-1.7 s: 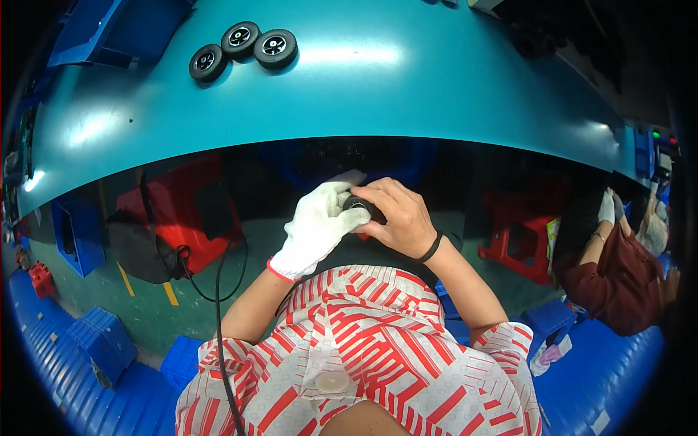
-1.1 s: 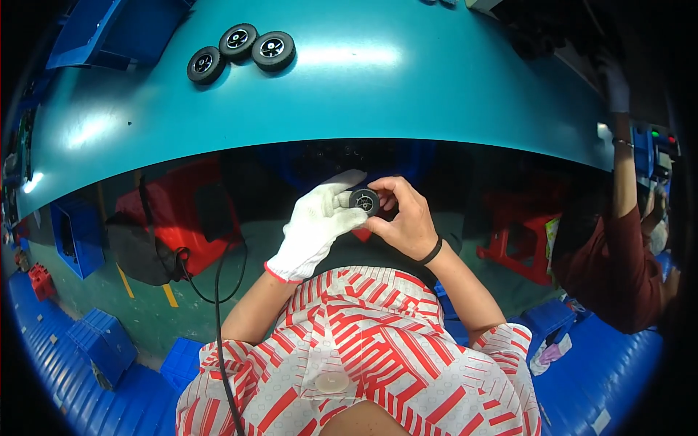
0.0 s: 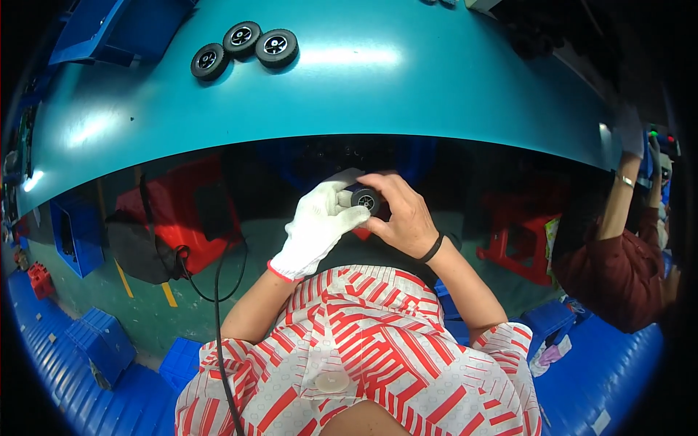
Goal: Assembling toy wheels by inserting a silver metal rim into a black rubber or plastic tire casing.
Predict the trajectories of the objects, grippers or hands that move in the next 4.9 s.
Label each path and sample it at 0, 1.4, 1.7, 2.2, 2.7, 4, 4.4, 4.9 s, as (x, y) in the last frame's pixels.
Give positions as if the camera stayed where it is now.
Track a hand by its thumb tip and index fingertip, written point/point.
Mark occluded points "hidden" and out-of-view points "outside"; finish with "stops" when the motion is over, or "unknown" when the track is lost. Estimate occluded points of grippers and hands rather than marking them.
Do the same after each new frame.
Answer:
black toy wheel with silver rim: (365, 202) (375, 193) (372, 201) (328, 69) (316, 56) stops
black rubber tire: hidden hidden hidden hidden (526, 53) (355, 197) (355, 195) (349, 194)
left hand: (365, 207)/(354, 181) (323, 178)/(326, 170) (322, 180)/(324, 170) (347, 196)/(343, 166) (354, 191)/(353, 163) (346, 217)/(346, 177) (340, 204)/(347, 181) (340, 193)/(345, 172)
right hand: (364, 215)/(368, 184) (398, 186)/(366, 189) (400, 187)/(362, 198) (334, 106)/(340, 66) (519, 54)/(537, 44) (363, 214)/(369, 189) (358, 219)/(363, 183) (391, 184)/(394, 150)

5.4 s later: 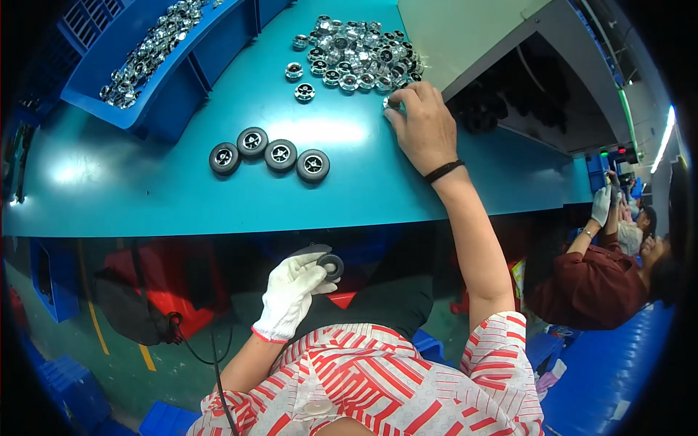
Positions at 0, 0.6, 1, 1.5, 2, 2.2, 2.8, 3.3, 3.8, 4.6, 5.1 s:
black rubber tire: (329, 267) (343, 263) (349, 267) (347, 272) (343, 272) (343, 277) (344, 271) (345, 274) (343, 277) (345, 278) (348, 271)
silver metal rim: (390, 104) (354, 272) (356, 270) (349, 279) (345, 276) (345, 275) (345, 272) (345, 276) hidden hidden (348, 271)
left hand: (321, 267)/(325, 251) (335, 266)/(338, 248) (349, 280)/(341, 252) (352, 287)/(336, 256) (347, 280)/(341, 258) (343, 278)/(339, 258) (344, 273)/(340, 254) (347, 279)/(345, 260) (347, 276)/(348, 263) (349, 277)/(340, 257) (348, 279)/(339, 254)
right hand: (392, 113)/(397, 98) (360, 280)/(364, 262) (361, 281)/(364, 264) (356, 286)/(353, 260) (354, 279)/(354, 263) (354, 277)/(352, 263) (353, 279)/(352, 258) (349, 288)/(345, 257) (345, 288)/(346, 260) (341, 289)/(344, 262) (350, 284)/(349, 254)

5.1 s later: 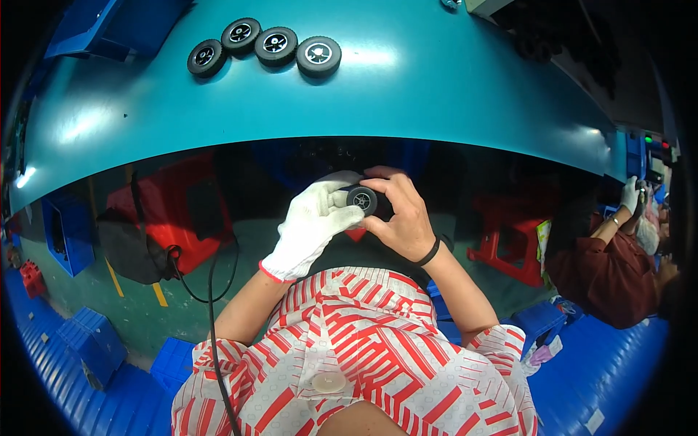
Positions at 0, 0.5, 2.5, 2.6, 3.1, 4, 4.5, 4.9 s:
black rubber tire: (362, 202) (353, 201) (354, 196) (355, 196) (354, 205) (355, 205) (360, 196) (369, 96)
silver metal rim: (362, 202) hidden (354, 196) (355, 196) (354, 208) (356, 206) (360, 198) (370, 93)
left hand: (361, 211)/(353, 181) (353, 198)/(356, 180) (343, 203)/(348, 181) (344, 203)/(347, 181) (347, 206)/(345, 184) (351, 214)/(345, 188) (345, 200)/(346, 182) (347, 203)/(349, 176)
right hand: (364, 217)/(365, 181) (369, 212)/(361, 177) (362, 215)/(366, 183) (361, 216)/(365, 182) (366, 208)/(360, 193) (364, 198)/(359, 190) (378, 195)/(371, 185) (378, 125)/(383, 106)

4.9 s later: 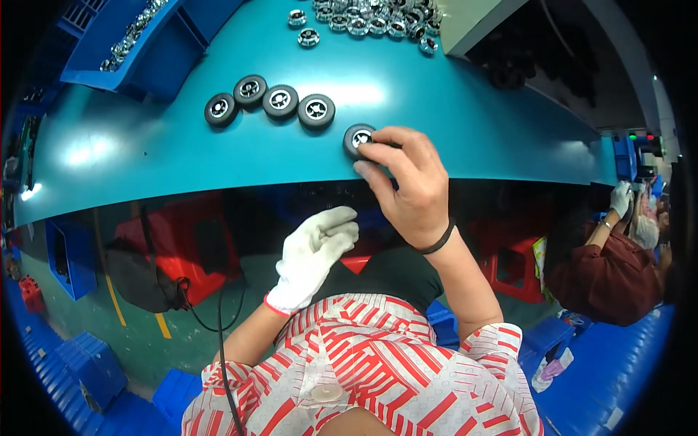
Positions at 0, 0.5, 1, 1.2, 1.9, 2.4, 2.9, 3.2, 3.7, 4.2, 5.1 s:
black rubber tire: (361, 141) (342, 112) (320, 81) (314, 83) stops
silver metal rim: (361, 140) (342, 115) (322, 90) (314, 81) stops
black rubber tire: hidden hidden (494, 67) (434, 128) (347, 230) (349, 231) (345, 228) (347, 227) (350, 224) (364, 229) (353, 228)
silver metal rim: (429, 47) (429, 47) (429, 47) (429, 47) (429, 47) (429, 47) (429, 47) (428, 46) (417, 91) (441, 102) (374, 220)
black toy wheel with silver rim: (250, 90) (250, 90) (228, 77) stops
left hand: (346, 236)/(347, 212) (367, 153)/(375, 105) (332, 83)/(332, 49) (359, 163)/(345, 113) (324, 223)/(350, 209) (324, 222)/(350, 208) (337, 231)/(350, 200) (336, 231)/(352, 201) (338, 230)/(355, 200) (350, 233)/(368, 205) (334, 227)/(358, 206)
right hand: (370, 166)/(373, 150) (442, 131)/(450, 114) (484, 74)/(499, 50) (431, 150)/(452, 101) (346, 250)/(358, 198) (351, 251)/(359, 204) (401, 186)/(408, 154) (426, 60)/(430, 41) (414, 97)/(419, 80) (428, 113)/(441, 92) (378, 236)/(377, 210)

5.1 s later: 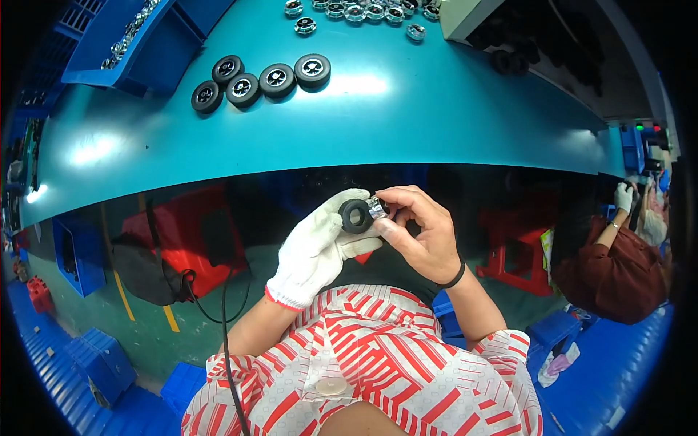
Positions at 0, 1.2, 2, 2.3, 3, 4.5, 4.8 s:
black rubber tire: (356, 216) (356, 214) (355, 222) (354, 216) (344, 222) (350, 156) (356, 158)
silver metal rim: (376, 207) (363, 214) (358, 227) (358, 221) hidden hidden hidden
left hand: (336, 214)/(361, 194) (340, 215)/(361, 194) (362, 233)/(353, 197) (342, 218)/(356, 200) (349, 227)/(345, 200) (362, 171)/(348, 130) (375, 179)/(338, 129)
right hand: (381, 224)/(379, 197) (373, 228)/(379, 215) (366, 240)/(366, 203) (363, 234)/(366, 210) (349, 232)/(352, 203) outside outside

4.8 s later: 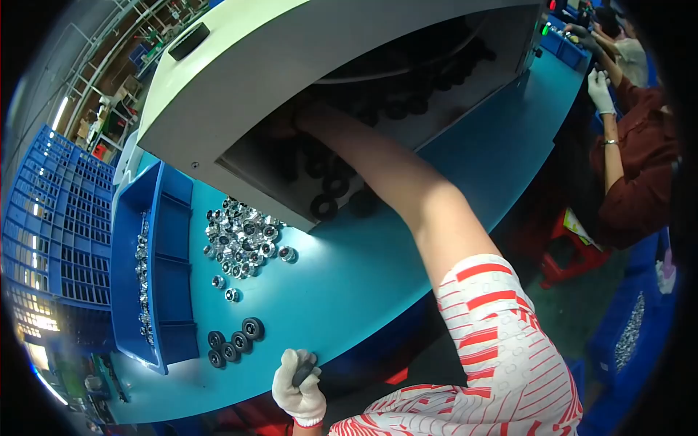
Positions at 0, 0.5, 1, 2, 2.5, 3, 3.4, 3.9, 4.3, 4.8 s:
black rubber tire: (303, 371) (306, 379) (311, 377) (311, 375) (312, 373) (309, 373) (309, 372) (304, 365) (295, 368) (347, 385)
bunch of black rubber tires: (325, 172) (333, 172) (336, 165) (342, 165) (347, 172) (349, 181) (362, 175) (359, 183) (360, 198) (343, 245)
left hand: (313, 383)/(290, 352) (320, 388)/(295, 356) (317, 374)/(315, 368) (329, 380)/(304, 350) (325, 369)/(309, 356) (322, 370)/(305, 354) (322, 369)/(304, 352) (317, 366)/(298, 347) (292, 368)/(296, 345) (332, 386)/(342, 369)
right hand: (257, 133)/(256, 109) (283, 106)/(289, 84) (298, 101)/(305, 87) (278, 139)/(282, 114) (317, 152)/(316, 133) (347, 189)/(332, 154) (325, 212)/(318, 179) (359, 246)/(343, 211) (351, 243)/(346, 202) (356, 397)/(336, 378)

